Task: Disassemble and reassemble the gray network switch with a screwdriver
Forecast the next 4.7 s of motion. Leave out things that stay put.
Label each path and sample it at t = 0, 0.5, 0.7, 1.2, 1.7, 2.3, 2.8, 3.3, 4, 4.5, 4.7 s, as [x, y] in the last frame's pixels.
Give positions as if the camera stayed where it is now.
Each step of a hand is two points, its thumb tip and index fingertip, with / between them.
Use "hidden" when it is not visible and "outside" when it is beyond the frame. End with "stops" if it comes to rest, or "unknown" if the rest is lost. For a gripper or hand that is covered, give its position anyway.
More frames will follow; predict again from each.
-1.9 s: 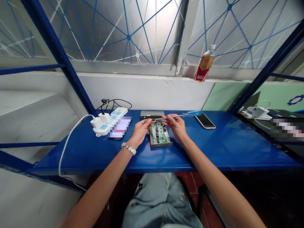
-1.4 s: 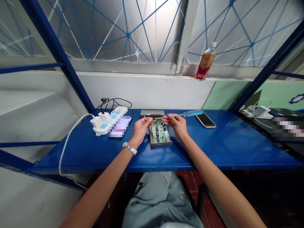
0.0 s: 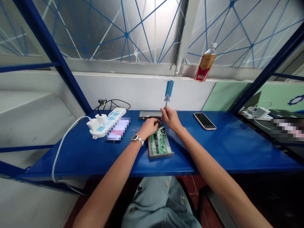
blue-handled screwdriver: [167, 102] [164, 107] stops
right hand: [161, 110]/[161, 115] [159, 113]/[158, 118] [159, 114]/[159, 118] [157, 114]/[161, 121] [160, 116]/[158, 116] [159, 115]/[160, 117] [161, 116]/[161, 116] [161, 115]/[159, 115] [161, 115]/[159, 114] [159, 115]/[162, 117] [161, 115]/[160, 115]

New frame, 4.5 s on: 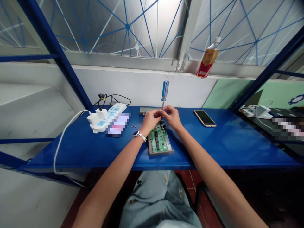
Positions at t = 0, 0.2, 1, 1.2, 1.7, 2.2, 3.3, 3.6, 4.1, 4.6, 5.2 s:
blue-handled screwdriver: [163, 101] [164, 102] [163, 101] [163, 102] [165, 101] [164, 100] [174, 101] [169, 107] [172, 108] stops
left hand: [163, 117]/[162, 116] [162, 116]/[163, 116] [163, 117]/[162, 116] [163, 116]/[163, 117] [163, 117]/[164, 116] [162, 116]/[165, 115] [135, 119]/[137, 119] [135, 124]/[136, 125] [134, 125]/[134, 127] [148, 110]/[147, 113] [147, 110]/[146, 111]
right hand: [160, 111]/[162, 112] [161, 111]/[161, 110] [161, 110]/[161, 112] [160, 110]/[162, 112] [162, 103]/[161, 100] [160, 99]/[168, 101] [173, 96]/[173, 98] [170, 101]/[171, 104] [172, 101]/[173, 104] [177, 103]/[177, 106] [179, 104]/[178, 106]

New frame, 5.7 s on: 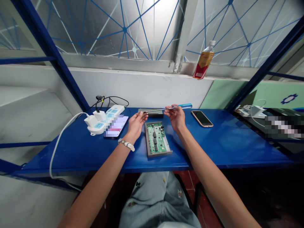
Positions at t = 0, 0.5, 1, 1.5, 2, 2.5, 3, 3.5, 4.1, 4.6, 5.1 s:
blue-handled screwdriver: [170, 109] [164, 99] [153, 103] [151, 103] [150, 103] [151, 103] [150, 104] stops
small metal screw: [144, 112] [150, 121] hidden hidden hidden hidden hidden hidden hidden hidden hidden
left hand: [143, 112]/[142, 113] [150, 119]/[150, 120] [149, 121]/[151, 120] [152, 121]/[150, 120] stops
right hand: [174, 105]/[173, 106] [161, 98]/[161, 96] [149, 104]/[148, 102] [148, 105]/[146, 105] [148, 113]/[149, 115] [147, 113]/[148, 113] [146, 111]/[150, 114] [146, 111]/[146, 113] [146, 110]/[147, 109] [146, 109]/[151, 112] [147, 111]/[146, 111]

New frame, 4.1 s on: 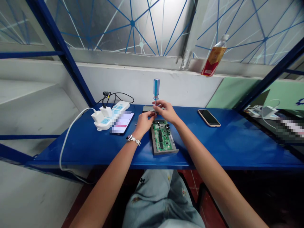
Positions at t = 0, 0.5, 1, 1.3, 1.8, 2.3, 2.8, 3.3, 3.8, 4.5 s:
blue-handled screwdriver: [156, 99] [157, 99] [155, 100] [155, 100] [157, 99] [157, 99] [158, 99] [158, 99] [162, 97] [173, 99]
right hand: [153, 106]/[153, 106] [152, 106]/[158, 108] [153, 107]/[152, 108] [153, 106]/[155, 109] [154, 101]/[152, 100] [153, 99]/[161, 104] [154, 101]/[158, 106] [152, 99]/[158, 103] [158, 96]/[158, 98] [170, 98]/[169, 100]

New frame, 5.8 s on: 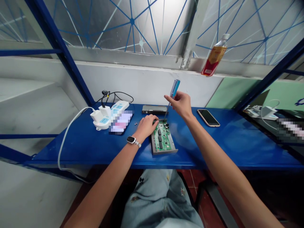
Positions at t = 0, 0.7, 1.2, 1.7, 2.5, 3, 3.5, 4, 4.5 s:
blue-handled screwdriver: [171, 99] [167, 99] [185, 101] [182, 108] [172, 116] [172, 115] [174, 113] stops
small metal screw: hidden hidden hidden hidden hidden [144, 115] [151, 114] stops
left hand: [157, 121]/[158, 121] [151, 142]/[153, 141] [179, 146]/[178, 139] [166, 122]/[166, 124] [136, 122]/[137, 122] [144, 116]/[144, 116] [151, 114]/[150, 116] [150, 114]/[149, 115] [149, 113]/[148, 114]
right hand: [165, 96]/[172, 101] [162, 94]/[166, 98] [193, 89]/[187, 96] [191, 105]/[190, 105] [178, 110]/[177, 112] [181, 109]/[179, 111] [182, 110]/[180, 111] stops

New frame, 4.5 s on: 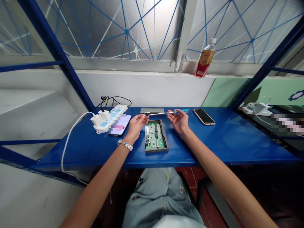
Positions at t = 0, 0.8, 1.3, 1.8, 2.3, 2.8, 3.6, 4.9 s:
blue-handled screwdriver: [170, 113] [175, 105] [163, 95] [161, 103] stops
small metal screw: [147, 115] [155, 120] hidden hidden hidden hidden hidden hidden
left hand: [146, 115]/[145, 116] [154, 120]/[153, 121] [161, 117]/[161, 118] [158, 119]/[159, 119] [159, 120]/[159, 120] [160, 118]/[160, 117] stops
right hand: [177, 110]/[176, 110] [173, 106]/[173, 104] [162, 97]/[162, 98] [160, 106]/[158, 106] [160, 107]/[159, 105] [158, 110]/[159, 110] [158, 111]/[157, 110] [158, 112]/[157, 111]

